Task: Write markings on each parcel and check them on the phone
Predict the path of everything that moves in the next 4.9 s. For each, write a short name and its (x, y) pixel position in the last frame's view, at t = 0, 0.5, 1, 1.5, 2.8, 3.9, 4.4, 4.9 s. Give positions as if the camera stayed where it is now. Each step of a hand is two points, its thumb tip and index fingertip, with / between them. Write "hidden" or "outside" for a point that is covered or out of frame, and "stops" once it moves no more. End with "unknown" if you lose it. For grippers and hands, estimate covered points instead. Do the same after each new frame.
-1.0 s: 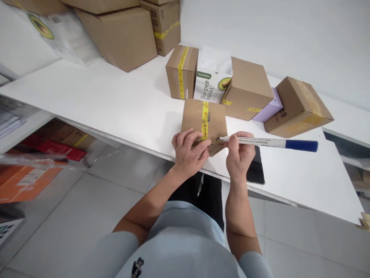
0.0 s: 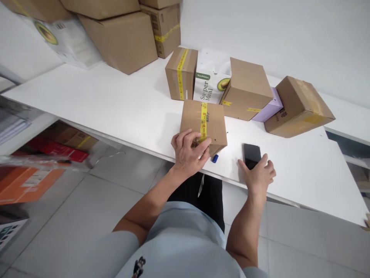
small cardboard box with yellow tape and shipping label: (204, 124) (204, 126) (204, 125) (203, 121) (203, 121) (209, 127) (233, 130) (323, 168)
black smartphone: (252, 158) (259, 161) (231, 173) (225, 170) (228, 158) (248, 165) stops
left hand: (204, 148)/(210, 142) (204, 148)/(211, 141) (206, 148)/(210, 141) (206, 149)/(208, 145) (206, 148)/(209, 141) (198, 150)/(197, 136) (206, 149)/(209, 132) (278, 194)/(302, 184)
right hand: (240, 159)/(264, 154) (249, 158)/(268, 152) (212, 178)/(235, 154) (206, 172)/(246, 148) (211, 165)/(247, 145) (214, 153)/(226, 132) (222, 161)/(253, 141) (285, 190)/(363, 197)

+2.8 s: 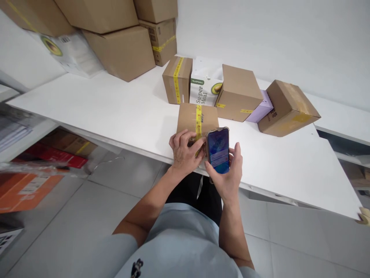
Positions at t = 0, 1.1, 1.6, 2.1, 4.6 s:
small cardboard box with yellow tape and shipping label: (198, 121) (203, 127) (224, 128) (301, 157) (317, 133)
small cardboard box with yellow tape: (177, 80) (177, 80) (177, 80) (177, 80) (187, 126)
black smartphone: (219, 151) (237, 159) stops
left hand: (201, 147)/(204, 140) (194, 148)/(191, 135) (201, 147)/(204, 131) (268, 186)/(287, 174) (193, 153)/(179, 134)
right hand: (207, 162)/(238, 142) (209, 151)/(220, 131) (216, 157)/(244, 138) (274, 181)/(344, 184) unknown

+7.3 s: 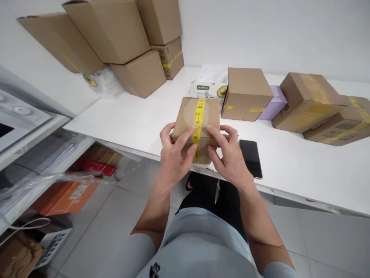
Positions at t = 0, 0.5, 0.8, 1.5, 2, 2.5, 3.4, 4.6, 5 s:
small cardboard box with yellow tape: (197, 129) (197, 127) (197, 122) (200, 137) (201, 134) (199, 134) (201, 134) (199, 133) (199, 133)
white marker with blue cap: (235, 141) (235, 141) (235, 141) (235, 141) (235, 141) (233, 149) (247, 148) (212, 153) (209, 154)
left hand: (197, 145)/(194, 130) (195, 143)/(198, 134) (194, 150)/(198, 144) (195, 163)/(183, 150) (194, 162)/(195, 156) (192, 162)/(193, 156) (194, 160)/(195, 155) stops
right hand: (210, 148)/(206, 130) (209, 147)/(203, 133) (210, 153)/(204, 141) (214, 166)/(223, 153) (215, 163)/(211, 151) (236, 153)/(230, 144) (241, 144)/(240, 138) (205, 151)/(205, 153) (204, 151)/(204, 154)

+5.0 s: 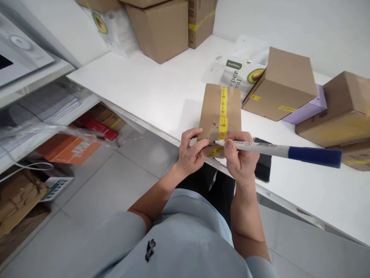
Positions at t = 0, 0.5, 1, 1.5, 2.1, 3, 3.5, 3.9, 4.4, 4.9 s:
small cardboard box with yellow tape: (221, 118) (221, 120) (221, 120) (222, 119) (223, 120) (223, 120) (224, 116) (225, 113) (226, 110) (226, 110)
white marker with blue cap: (277, 150) (297, 163) (241, 146) (238, 150) stops
black smartphone: (263, 165) (263, 165) (263, 165) (263, 165) (265, 158) (290, 182) (232, 165) (232, 162) (232, 159) (229, 158)
right hand: (226, 140)/(224, 143) (256, 137)/(251, 133) (247, 142)/(241, 132) (250, 146)/(252, 132) (248, 162)/(271, 163) (286, 188)/(263, 158) (209, 174)/(238, 154) (210, 171)/(239, 151) stops

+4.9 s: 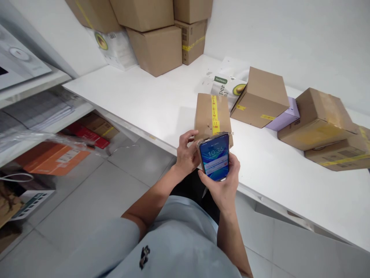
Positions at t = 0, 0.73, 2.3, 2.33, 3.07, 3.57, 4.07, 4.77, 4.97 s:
small cardboard box with yellow tape: (213, 117) (211, 124) outside outside (358, 144) (353, 142) (359, 145) stops
white marker with blue cap: (228, 154) (228, 154) (228, 154) (228, 154) (228, 154) (228, 154) (228, 154) (229, 152) (263, 164)
black smartphone: (215, 158) (256, 159) stops
white Super Meal box with avocado picture: (230, 83) (230, 83) (230, 83) (230, 83) (230, 83) (221, 75) (209, 73) (210, 121) (230, 127)
left hand: (204, 149)/(204, 142) (204, 146)/(205, 142) (204, 147)/(208, 139) (203, 146)/(206, 139) (196, 99)/(194, 90) (229, 74)/(217, 65) (211, 75)/(195, 67) (214, 150)/(206, 123) (223, 151)/(221, 127)
right hand: (201, 170)/(226, 152) (243, 165)/(264, 163) outside outside (325, 153)/outside (327, 151)/outside unknown

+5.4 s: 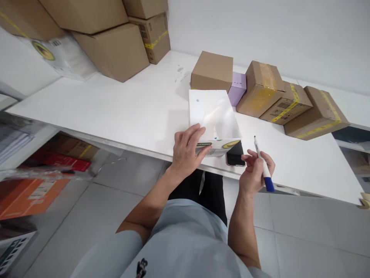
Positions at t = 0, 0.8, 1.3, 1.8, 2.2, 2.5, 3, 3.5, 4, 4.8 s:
white marker with blue cap: (264, 164) (245, 141) (249, 141) (248, 145) (245, 147) (242, 148) (236, 154) (231, 161) (251, 160) (282, 151)
white Super Meal box with avocado picture: (214, 124) (213, 122) (214, 124) (214, 123) (213, 115) (213, 114) (214, 121) stops
left hand: (211, 145)/(206, 130) (210, 147)/(204, 131) (200, 135)/(189, 119) (199, 139)/(195, 120) (197, 146)/(189, 119) (197, 148)/(189, 121) (194, 151)/(187, 128) (189, 153)/(185, 139) (197, 142)/(190, 122) (205, 139)/(201, 132)
right hand: (259, 159)/(261, 155) (229, 144)/(239, 136) (234, 136)/(246, 131) (236, 141)/(246, 135) (231, 145)/(245, 139) (226, 147)/(241, 141) (222, 152)/(235, 147) (221, 157)/(229, 152) (242, 151)/(250, 151) (260, 135)/(265, 123)

